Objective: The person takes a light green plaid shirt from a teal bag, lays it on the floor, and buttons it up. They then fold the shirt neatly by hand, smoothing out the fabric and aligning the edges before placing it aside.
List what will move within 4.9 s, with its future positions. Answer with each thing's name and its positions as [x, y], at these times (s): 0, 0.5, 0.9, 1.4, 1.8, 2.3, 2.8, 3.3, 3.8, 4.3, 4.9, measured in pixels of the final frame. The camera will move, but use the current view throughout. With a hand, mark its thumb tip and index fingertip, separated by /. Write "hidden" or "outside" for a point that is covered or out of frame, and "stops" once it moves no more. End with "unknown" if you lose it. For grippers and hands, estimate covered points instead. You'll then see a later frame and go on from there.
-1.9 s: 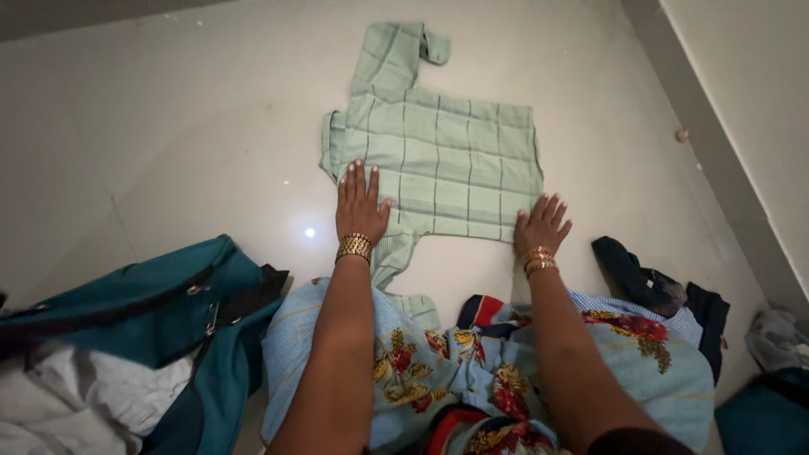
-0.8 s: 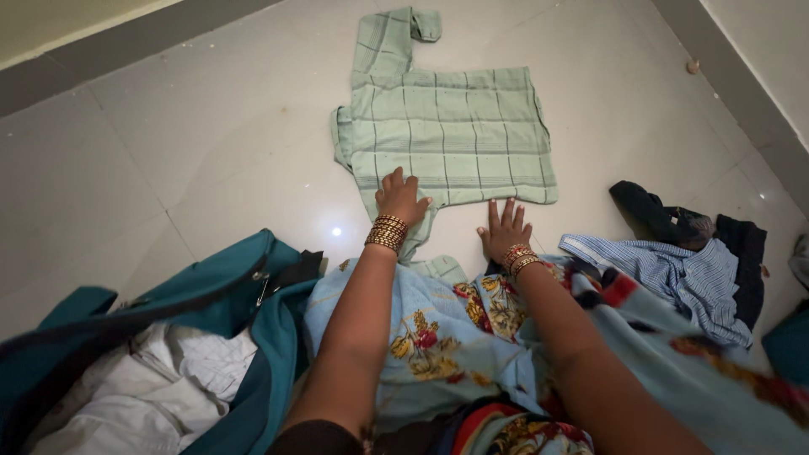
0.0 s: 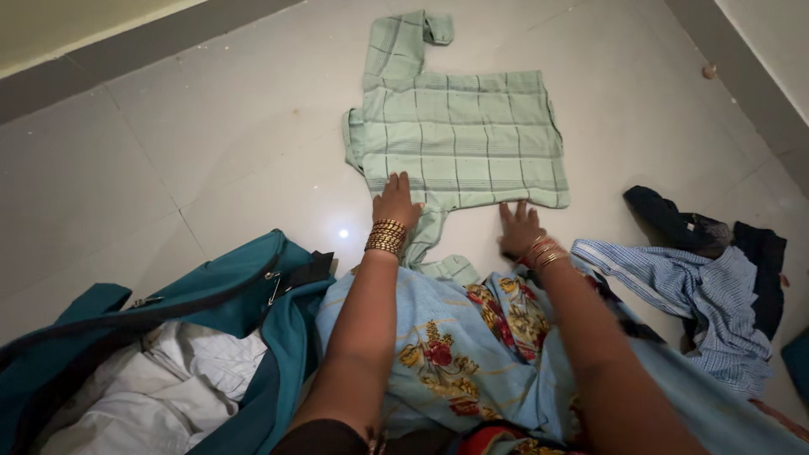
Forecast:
left hand: [422, 205]/[402, 172] [379, 174]/[364, 154] [368, 187]/[356, 165] [374, 170]/[346, 138] [389, 197]/[338, 139] [389, 204]/[337, 146] [367, 174]/[339, 137] [367, 181]/[335, 140] [385, 183]/[344, 130] [392, 211]/[348, 143] [393, 211]/[352, 144]
right hand: [498, 239]/[503, 205] [383, 142]/[380, 126] [332, 81]/[345, 49] [349, 108]/[353, 71] [372, 129]/[373, 92] [482, 60]/[500, 36] [355, 151]/[348, 119] [394, 96]/[396, 61] [397, 134]/[400, 98] [480, 114]/[495, 83] [435, 128]/[443, 94]

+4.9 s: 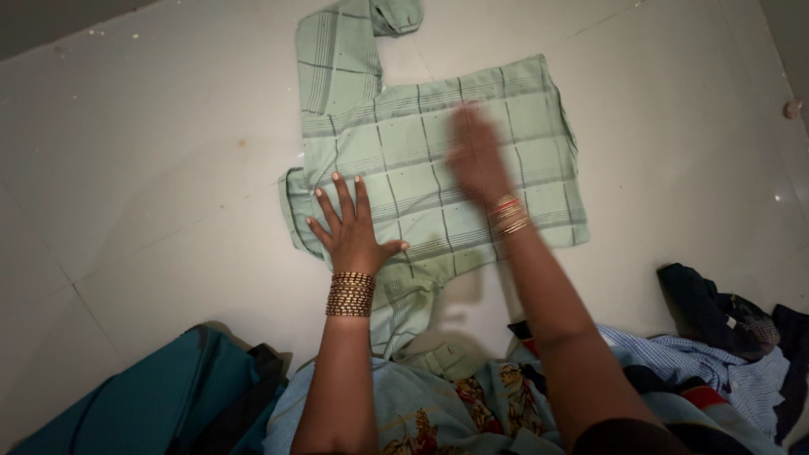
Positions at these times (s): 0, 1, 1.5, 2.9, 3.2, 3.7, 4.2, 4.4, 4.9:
light green plaid shirt: [432, 169] [432, 169] [432, 169] [434, 204] [437, 208] [435, 203] [423, 206] stops
left hand: [408, 252]/[354, 178] [408, 251]/[352, 186] [416, 282]/[355, 210] [382, 281]/[342, 270] [384, 282]/[343, 269] [376, 285]/[343, 260] [372, 288]/[336, 268] [372, 296]/[339, 269] [373, 304]/[357, 285]
right hand: [450, 149]/[457, 107] [436, 182]/[447, 142] [509, 188]/[528, 154] [518, 350]/[523, 346] [526, 364]/[531, 357] [501, 374]/[497, 364] [543, 274]/[547, 268] [564, 249]/[578, 232] [573, 247]/[580, 233]

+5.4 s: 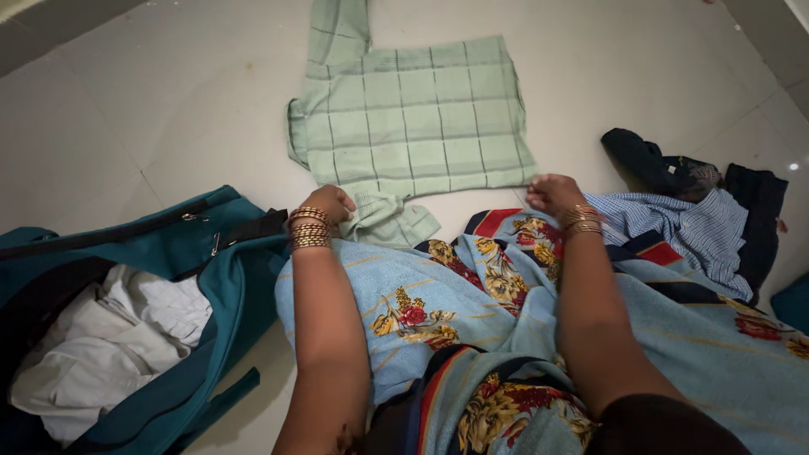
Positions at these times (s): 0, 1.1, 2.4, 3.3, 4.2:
light green plaid shirt: [407, 124] [402, 117] [403, 148] [405, 138] [389, 133]
left hand: [350, 217]/[351, 211] [325, 130]/[303, 122] [314, 156]/[299, 153] [327, 186]/[309, 174] [375, 179]/[359, 158]
right hand: [537, 182]/[536, 184] [550, 130]/[548, 119] [459, 7]/[458, 19] [495, 161]/[514, 141] [507, 132]/[528, 106]

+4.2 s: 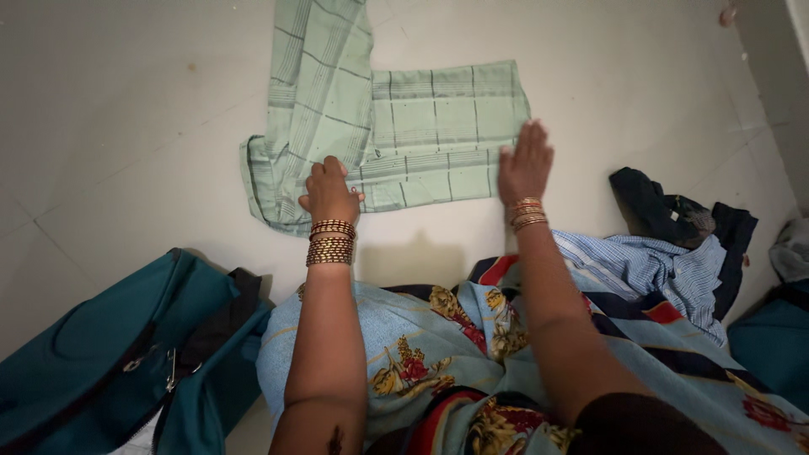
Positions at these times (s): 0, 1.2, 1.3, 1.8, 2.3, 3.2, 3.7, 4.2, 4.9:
light green plaid shirt: [392, 142] [392, 142] [392, 142] [392, 142] [379, 164] [379, 164] [403, 135] [409, 140] [430, 143]
left hand: [360, 196]/[342, 173] [361, 205]/[338, 177] [362, 202]/[337, 175] [383, 209]/[359, 197] [379, 207]/[360, 197] [407, 211]/[392, 187] [346, 177]/[349, 193] [319, 190]/[297, 197] [331, 176]/[314, 180]
right hand: [504, 147]/[528, 120] [483, 147]/[512, 124] [486, 151]/[513, 128] [401, 68]/[398, 61] outside [549, 142]/[545, 140] [528, 154]/[535, 146] [528, 163]/[524, 145] [534, 180]/[538, 164]

